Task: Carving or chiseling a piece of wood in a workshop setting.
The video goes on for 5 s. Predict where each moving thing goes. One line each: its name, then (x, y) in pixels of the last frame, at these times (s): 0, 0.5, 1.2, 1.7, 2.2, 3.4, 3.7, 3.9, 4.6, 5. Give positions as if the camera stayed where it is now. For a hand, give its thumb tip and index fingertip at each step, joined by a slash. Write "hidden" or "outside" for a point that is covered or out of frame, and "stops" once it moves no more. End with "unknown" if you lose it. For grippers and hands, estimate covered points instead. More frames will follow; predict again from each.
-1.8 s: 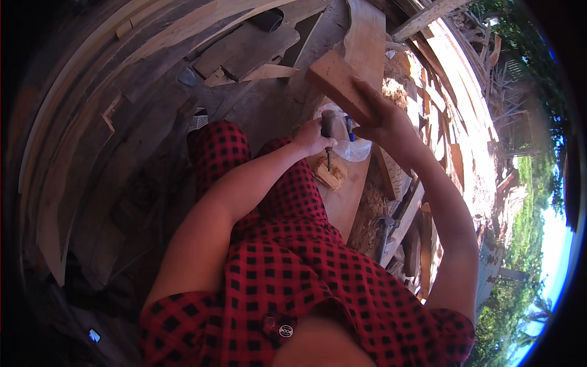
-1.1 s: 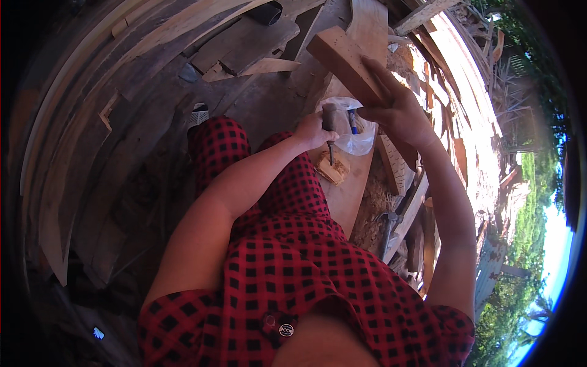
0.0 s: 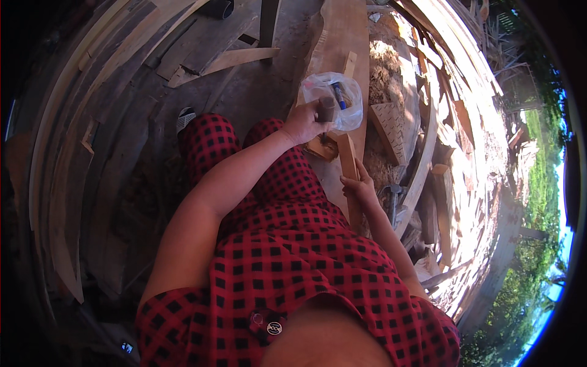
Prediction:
wooden-handled chisel: (325, 115) (338, 132) (342, 137) (342, 137) (342, 137) (333, 132) (322, 125) (313, 116) (319, 118) (306, 111)
wedge-shaped wooden block with small holes: (349, 170) (368, 148) (423, 147) (414, 154) (372, 152) (365, 143) (356, 145) (355, 150) (349, 162) (349, 162)
left hand: (333, 125)/(328, 111) (343, 140)/(346, 123) (344, 149)/(348, 133) (345, 147)/(349, 133) (346, 145)/(352, 130) (337, 141)/(340, 121) (331, 134)/(327, 116) (327, 119)/(317, 105) (331, 125)/(324, 113) (320, 117)/(314, 115)
right hand: (342, 179)/(354, 159) (360, 179)/(384, 137) (392, 181)/(434, 149) (383, 182)/(422, 154) (365, 184)/(392, 143) (366, 179)/(380, 133) (359, 178)/(370, 132) (354, 177)/(366, 139) (344, 179)/(357, 164) (344, 181)/(356, 163)

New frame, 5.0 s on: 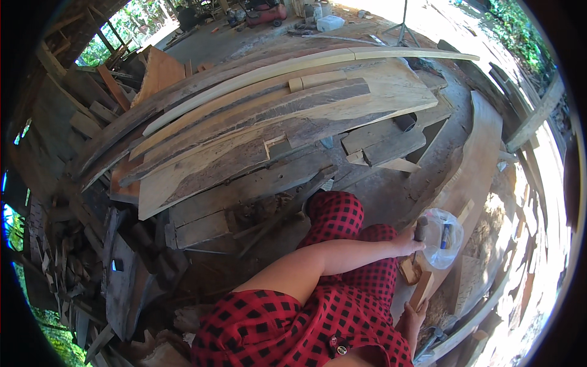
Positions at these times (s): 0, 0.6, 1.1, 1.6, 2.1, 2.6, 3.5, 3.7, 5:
wooden-handled chisel: (418, 237) (421, 240) (426, 243) (423, 240) (426, 247) (424, 245) (422, 244) (420, 241) (423, 246)
wedge-shaped wooden block with small holes: (420, 294) (472, 240) (459, 212) (454, 191) (441, 234) (442, 231) (436, 229) (445, 218) (413, 299)
right hand: (407, 306)/(424, 298) (460, 266)/(486, 233) (454, 251)/(475, 204) (456, 233)/(473, 188) (452, 262)/(462, 215) (452, 260)/(460, 217) (442, 257)/(454, 212) (449, 254)/(459, 209) (405, 304)/(421, 297)

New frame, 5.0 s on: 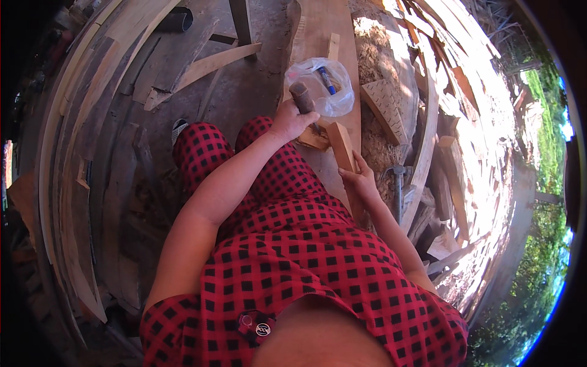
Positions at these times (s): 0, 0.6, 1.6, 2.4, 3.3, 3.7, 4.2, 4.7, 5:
wooden-handled chisel: (306, 108) (339, 119) (348, 120) (348, 123) (352, 125) (352, 124) (351, 124) (350, 122) (341, 119)
wedge-shaped wooden block with small holes: (345, 161) (378, 144) (404, 138) (388, 138) (426, 141) (449, 147) (449, 140) (436, 138) (388, 139)
left hand: (316, 115)/(311, 110) (343, 132)/(341, 115) (349, 133)/(347, 119) (349, 134)/(349, 120) (350, 134)/(350, 123) (350, 134)/(350, 122) (349, 133)/(349, 121) (348, 133)/(347, 121) (340, 133)/(340, 117)
right hand: (340, 171)/(352, 152) (371, 170)/(391, 134) (393, 173)/(422, 136) (384, 169)/(401, 145) (406, 162)/(421, 145) (415, 158)/(426, 145) (415, 158)/(431, 141) (394, 159)/(410, 142) (372, 163)/(380, 149)

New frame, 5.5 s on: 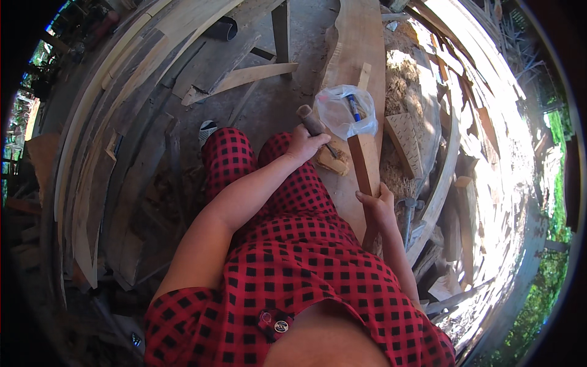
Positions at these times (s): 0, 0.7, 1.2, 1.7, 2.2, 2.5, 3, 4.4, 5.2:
wooden-handled chisel: (316, 129) (331, 134) (335, 139) (335, 139) (335, 141) (330, 140) (323, 129) (312, 125) (334, 140)
wedge-shaped wooden block with small holes: (365, 174) (365, 91) (351, 76) (344, 90) (349, 113) (352, 132) (357, 188) (354, 188) (347, 119)
left hand: (327, 138)/(322, 130) (339, 144)/(336, 136) (341, 152)/(339, 139) (341, 149)/(338, 137) (341, 149)/(340, 137) (339, 148)/(338, 137) (333, 140)/(329, 132) (326, 131)/(320, 127) (343, 147)/(344, 132)
right hand: (359, 194)/(367, 185) (368, 153)/(386, 118) (365, 145)/(381, 101) (362, 152)/(377, 104) (362, 164)/(381, 121) (361, 173)/(373, 150) (357, 202)/(356, 205) (357, 204)/(353, 203) (361, 176)/(378, 131)

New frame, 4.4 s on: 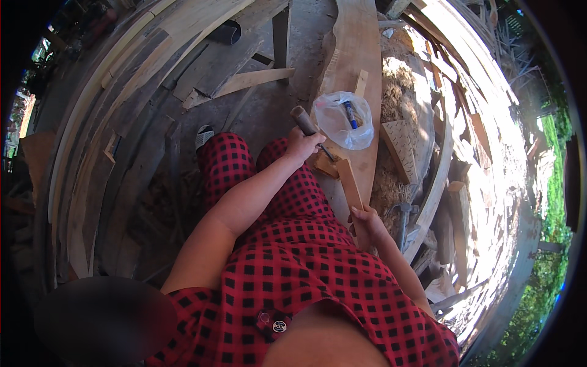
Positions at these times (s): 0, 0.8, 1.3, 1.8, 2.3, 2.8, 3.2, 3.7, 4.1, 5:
wooden-handled chisel: (311, 131) (333, 146) (335, 144) (333, 143) (332, 143) (325, 136) (313, 132) (322, 133) (323, 144) (326, 145)
wedge-shaped wooden block with small holes: (351, 193) (349, 126) (357, 125) (363, 120) (364, 115) (365, 156) (358, 180) (362, 170) (340, 135) (343, 135)
left hand: (324, 137)/(318, 133) (342, 152)/(342, 138) (340, 154)/(340, 142) (338, 156)/(336, 146) (336, 153)/(336, 145) (333, 147)/(329, 140) (325, 137)/(320, 137) (330, 142)/(326, 139) (336, 146)/(331, 136) (337, 150)/(335, 138)
right hand: (354, 209)/(351, 208) (362, 182)/(378, 139) (361, 177)/(381, 140) (364, 176)/(380, 139) (362, 170)/(383, 132) (360, 178)/(366, 178) (354, 192)/(355, 198) (356, 187)/(361, 188) (356, 175)/(371, 142) (361, 175)/(374, 146)

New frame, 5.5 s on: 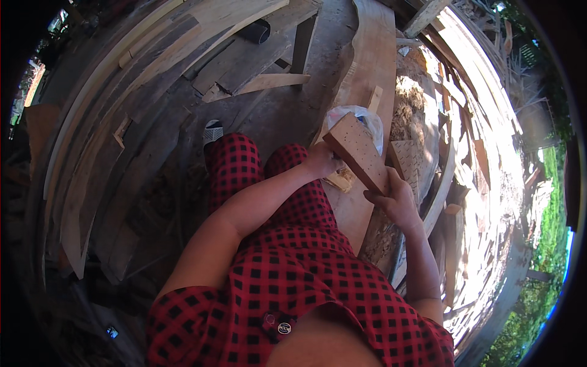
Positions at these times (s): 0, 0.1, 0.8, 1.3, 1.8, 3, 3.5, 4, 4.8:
wooden-handled chisel: (337, 157) (341, 152) (321, 138) (346, 159) (347, 159) (342, 158) (342, 158) (341, 160) (331, 143)
wedge-shaped wooden block with small holes: (359, 153) (365, 150) (364, 190) (397, 168) (409, 161) (367, 165) (372, 158) (364, 154) (362, 165)
left hand: (347, 160)/(345, 148) (344, 162)/(343, 151) (333, 147)/(329, 145) (349, 169)/(350, 156) (348, 171)/(354, 153) (346, 166)/(351, 154) (344, 169)/(346, 157) (347, 164)/(351, 155) (341, 151)/(338, 143)
right hand: (369, 193)/(383, 170) (368, 193)/(381, 176) (360, 203)/(361, 209) (384, 193)/(388, 187) (387, 201)/(401, 179) (369, 205)/(382, 182) (372, 200)/(388, 175) (368, 197)/(387, 169) (365, 202)/(376, 182)

